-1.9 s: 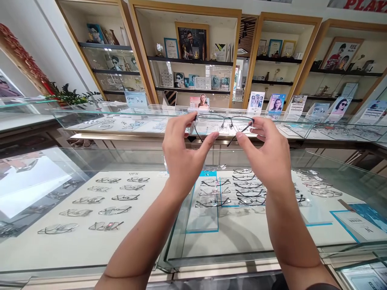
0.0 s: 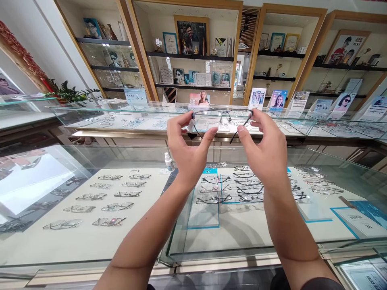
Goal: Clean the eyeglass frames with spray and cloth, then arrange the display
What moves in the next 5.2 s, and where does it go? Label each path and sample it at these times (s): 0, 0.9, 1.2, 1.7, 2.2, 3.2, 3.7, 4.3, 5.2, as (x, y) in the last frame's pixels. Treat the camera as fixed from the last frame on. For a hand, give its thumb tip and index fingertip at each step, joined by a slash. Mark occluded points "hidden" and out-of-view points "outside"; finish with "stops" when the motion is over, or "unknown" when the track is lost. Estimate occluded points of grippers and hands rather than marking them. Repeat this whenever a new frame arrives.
thin dark-framed eyeglasses: (221, 118) (221, 115) (221, 116) (220, 118) (219, 118) (218, 115) (220, 115) (219, 118) (207, 110)
left hand: (216, 128)/(194, 114) (211, 125)/(195, 111) (211, 126)/(194, 112) (214, 127)/(194, 113) (215, 128)/(194, 112) (209, 125)/(193, 111) (210, 126)/(195, 114) (213, 127)/(193, 113) (205, 122)/(178, 100)
right hand: (240, 127)/(247, 107) (242, 128)/(245, 113) (242, 128)/(244, 112) (240, 129)/(241, 112) (239, 129)/(240, 113) (241, 126)/(242, 109) (242, 125)/(242, 108) (240, 127)/(239, 112) (236, 125)/(233, 105)

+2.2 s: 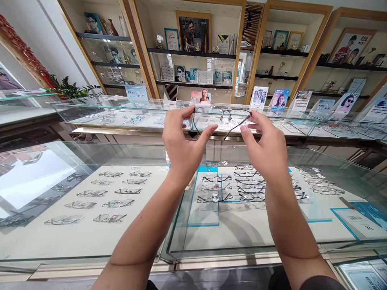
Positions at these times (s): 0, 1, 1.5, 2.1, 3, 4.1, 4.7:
thin dark-framed eyeglasses: (223, 116) (222, 112) (223, 112) (222, 116) (210, 108) (215, 111) (215, 145)
left hand: (218, 126)/(197, 109) (212, 123)/(196, 109) (213, 124)/(198, 111) (216, 125)/(196, 110) (208, 119)/(181, 97) (209, 126)/(181, 101) (212, 153)/(191, 136)
right hand: (243, 127)/(244, 111) (244, 124)/(246, 107) (246, 123)/(246, 106) (243, 126)/(242, 110) (240, 123)/(237, 102) (251, 118)/(245, 104) (242, 148)/(240, 141)

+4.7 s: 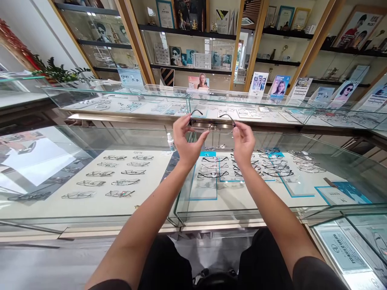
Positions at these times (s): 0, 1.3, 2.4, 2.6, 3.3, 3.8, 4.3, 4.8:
thin dark-framed eyeglasses: (212, 126) (209, 139) (214, 145) (215, 143) (211, 141) (222, 148) (223, 147) (220, 150)
left hand: (209, 133)/(190, 117) (208, 143)/(197, 129) (210, 146)/(202, 134) (212, 146)/(210, 148) (210, 143)/(208, 146) (216, 149)/(215, 150) (218, 148)/(218, 148) (220, 149)/(219, 150)
right hand: (236, 128)/(234, 124) (225, 139)/(224, 138) (217, 146)/(218, 149) (217, 146)/(218, 149) (230, 141)/(230, 137) (234, 140)/(235, 134) (230, 141)/(231, 137) (223, 149)/(224, 146)

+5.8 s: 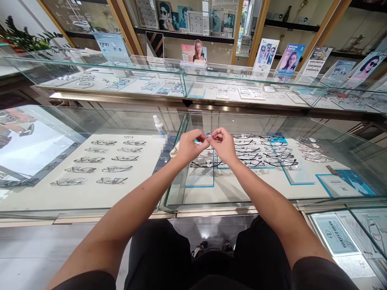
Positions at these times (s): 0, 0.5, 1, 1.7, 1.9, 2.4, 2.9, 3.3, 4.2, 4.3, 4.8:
thin dark-framed eyeglasses: (207, 141) (215, 132) (217, 131) (215, 128) (211, 121) (207, 132) (209, 132) (211, 126) (200, 129) (189, 126) (202, 133)
left hand: (207, 140)/(204, 143) (209, 124)/(208, 128) (212, 131)/(211, 128) (208, 128)/(207, 128) (209, 123)/(207, 124) (208, 137)/(204, 138) (207, 137)/(204, 139) (202, 134)/(200, 137) (199, 130)/(196, 133) (193, 126)/(191, 129) (200, 131)/(197, 134)
right hand: (208, 138)/(213, 137) (224, 127)/(225, 121) (228, 128)/(229, 120) (228, 127)/(229, 123) (224, 127)/(227, 125) (205, 139)/(210, 138) (209, 138)/(214, 136) (228, 126)/(226, 126) (210, 139)/(209, 136) (210, 138)/(211, 137) (201, 145)/(203, 136)

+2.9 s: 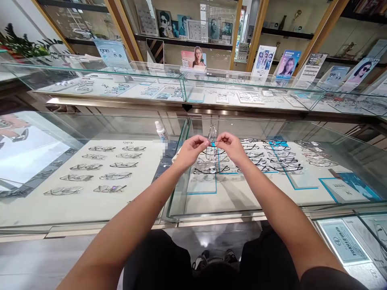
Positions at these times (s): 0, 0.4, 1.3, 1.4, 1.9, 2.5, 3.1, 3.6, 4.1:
thin dark-framed eyeglasses: (212, 137) (214, 131) (203, 135) (193, 131) (206, 138) (206, 141) (214, 139) (228, 123) (221, 130)
small white spray bottle: (161, 131) (161, 131) (161, 131) (161, 131) (161, 131) (161, 131) (163, 132) (164, 125) (183, 136)
left hand: (211, 143)/(208, 144) (206, 139)/(203, 142) (202, 135)/(199, 138) (197, 131)/(193, 135) (204, 137)/(200, 139) (200, 135)/(199, 136) (171, 132)/(159, 126) (171, 120)/(173, 126) (174, 118)/(189, 141)
right hand: (213, 143)/(218, 142) (231, 131)/(229, 131) (213, 144)/(212, 141) (214, 143)/(214, 143) (205, 151)/(207, 142) (209, 144)/(208, 141) (216, 138)/(213, 137) (223, 132)/(219, 135) (220, 135)/(214, 138)

